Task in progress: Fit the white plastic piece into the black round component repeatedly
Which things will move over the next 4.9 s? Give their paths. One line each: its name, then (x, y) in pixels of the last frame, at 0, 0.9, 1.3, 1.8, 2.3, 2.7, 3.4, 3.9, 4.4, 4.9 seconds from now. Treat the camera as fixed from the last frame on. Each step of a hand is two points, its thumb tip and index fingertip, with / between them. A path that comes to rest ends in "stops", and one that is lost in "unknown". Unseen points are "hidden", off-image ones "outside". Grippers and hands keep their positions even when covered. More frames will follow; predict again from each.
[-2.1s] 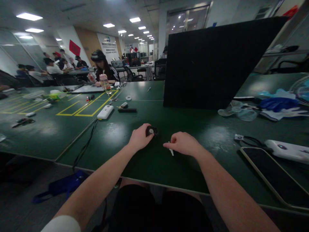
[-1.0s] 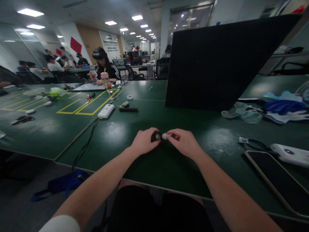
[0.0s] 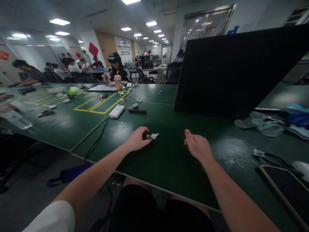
black round component: (147, 135) (117, 120) (159, 132) (176, 136) (156, 132) (161, 139) stops
white pointed plastic piece: (154, 136) (176, 146) (176, 146) (176, 146) (176, 146) (177, 145) (180, 144) (180, 133) (169, 137) (169, 140)
small grey-white disc: (148, 136) (123, 136) (123, 136) (123, 136) (168, 146) (163, 141) (160, 137) (162, 139) stops
left hand: (150, 140)/(149, 131) (119, 121)/(112, 117) (160, 135)/(158, 128) (176, 138)/(175, 128) (157, 136)/(156, 127) (164, 145)/(165, 136) (161, 141)/(159, 133) (163, 142)/(161, 134) (166, 144)/(162, 135) (165, 144)/(161, 136)
right hand: (185, 130)/(186, 145) (179, 134)/(183, 146) (191, 127)/(188, 136) (189, 128)/(185, 134) (168, 147)/(167, 146) (166, 141)/(163, 140) (177, 146)/(175, 140) (177, 136)/(177, 132) (169, 137)/(168, 133) (171, 140)/(169, 134)

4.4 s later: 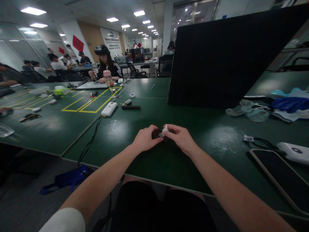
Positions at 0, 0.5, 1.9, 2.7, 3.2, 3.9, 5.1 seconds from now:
black round component: (157, 134) (157, 134) (119, 127) (183, 133) (146, 119) (159, 134) (160, 133)
white pointed plastic piece: (165, 131) (165, 135) (123, 128) (152, 132) (173, 134) (167, 134) (168, 167)
small grey-white disc: (160, 135) (159, 135) hidden hidden (170, 137) hidden (160, 133)
left hand: (162, 138)/(158, 130) (161, 139)/(157, 131) (117, 127)/(121, 124) (183, 137)/(179, 128) (149, 121)/(144, 116) (163, 139)/(162, 131) (162, 137)/(159, 129)
right hand: (165, 132)/(163, 127) (167, 134)/(165, 128) (175, 126)/(177, 137) (198, 115)/(192, 129) (168, 140)/(168, 132) (164, 135)/(163, 134) (169, 129)/(169, 130)

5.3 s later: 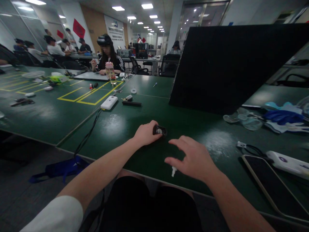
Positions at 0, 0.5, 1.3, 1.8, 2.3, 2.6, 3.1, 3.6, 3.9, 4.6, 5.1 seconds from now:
black round component: (159, 131) (159, 130) (158, 130) (159, 131) (158, 129) (158, 131) (158, 131) (158, 131) (156, 129) (138, 120) (127, 115)
white pointed plastic piece: (174, 170) (173, 137) (166, 129) (172, 134) (168, 130) (167, 132) (166, 133) (166, 133) (164, 131) (132, 125) (129, 124)
small grey-white disc: (159, 131) (159, 131) (159, 131) (160, 133) (158, 130) (159, 131) (159, 132) (159, 131) (157, 130) (138, 132) (124, 133)
left hand: (161, 133)/(158, 126) (160, 134)/(158, 126) (161, 136)/(159, 127) (162, 136)/(159, 128) (161, 134)/(158, 126) (161, 135)/(158, 127) (162, 137)/(160, 128) (161, 136)/(159, 127) (159, 135)/(157, 126) (125, 124)/(130, 122) (126, 114)/(120, 111)
right hand: (164, 157)/(167, 144) (172, 140)/(170, 133) (167, 128)/(167, 126) (169, 128)/(171, 121) (168, 134)/(164, 126) (169, 134)/(165, 131) (169, 128)/(171, 132) (171, 125)/(175, 139) (181, 121)/(179, 136) (178, 124)/(178, 136) (178, 124)/(177, 134)

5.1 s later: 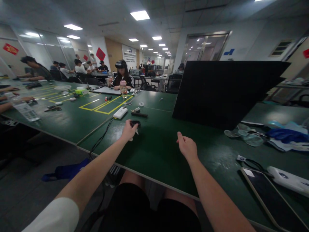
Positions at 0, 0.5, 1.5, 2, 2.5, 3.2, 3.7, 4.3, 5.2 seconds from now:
black round component: (135, 124) (186, 142) (161, 136) (162, 138) (160, 137) (161, 137) (162, 139) (130, 127) (162, 131)
white pointed plastic piece: (137, 131) hidden hidden hidden (171, 144) (170, 139) (168, 143) (133, 130) hidden
small grey-white disc: (131, 139) (144, 141) (170, 145) (164, 141) (160, 138) (161, 139) (163, 141) hidden hidden
left hand: (134, 123)/(130, 120) (187, 147)/(184, 139) (161, 139)/(161, 132) (164, 144)/(164, 136) (161, 140)/(161, 133) (161, 141)/(161, 133) (163, 144)/(164, 136) (130, 131)/(133, 126) (163, 135)/(161, 128)
right hand: (179, 134)/(178, 144) (195, 130)/(187, 137) (170, 144)/(170, 149) (167, 139)/(167, 136) (173, 149)/(173, 142) (172, 139)/(171, 138) (175, 133)/(178, 147) (178, 133)/(179, 146) (193, 130)/(188, 143)

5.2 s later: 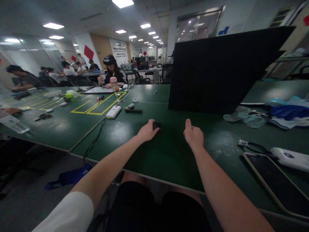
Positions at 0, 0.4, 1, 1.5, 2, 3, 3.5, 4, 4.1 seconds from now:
black round component: (157, 125) (181, 129) (155, 126) (157, 133) stops
white pointed plastic piece: hidden hidden hidden hidden hidden (172, 135) (164, 130) (162, 134) (163, 134)
small grey-white disc: hidden hidden (168, 139) (162, 135) (161, 135) (158, 132) (160, 136) stops
left hand: (158, 129)/(155, 122) (184, 131)/(179, 124) (156, 129)/(153, 122) (160, 137)/(159, 129) (160, 139)/(159, 130) (157, 136)/(156, 128) (160, 139)/(159, 131) stops
right hand: (188, 120)/(185, 134) (197, 119)/(194, 133) (168, 139)/(169, 142) (163, 134)/(162, 137) (164, 135)/(164, 137) (173, 139)/(171, 135) (166, 132)/(166, 129) (166, 135)/(166, 131) (169, 134)/(167, 134)

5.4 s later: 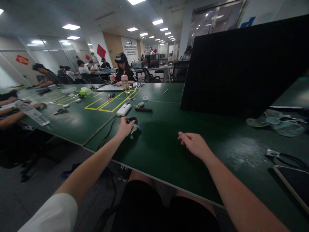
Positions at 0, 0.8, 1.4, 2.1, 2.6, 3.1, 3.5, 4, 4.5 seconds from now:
black round component: (132, 121) (166, 122) (169, 134) (171, 137) stops
white pointed plastic piece: (134, 129) (134, 129) (134, 129) (134, 129) (188, 135) (180, 137) (179, 139) stops
small grey-white disc: (132, 136) (182, 144) (183, 140) (176, 139) (173, 139) stops
left hand: (133, 121)/(128, 118) (167, 123)/(164, 121) (171, 138)/(171, 129) (174, 144)/(175, 134) (173, 142)/(173, 133) stops
right hand: (180, 133)/(179, 141) (183, 142)/(183, 141) (182, 140)/(184, 141) (179, 142)/(176, 143) (183, 138)/(182, 129) (183, 139)/(177, 134) (181, 140)/(176, 138) (179, 140)/(177, 140) (192, 126)/(195, 143)

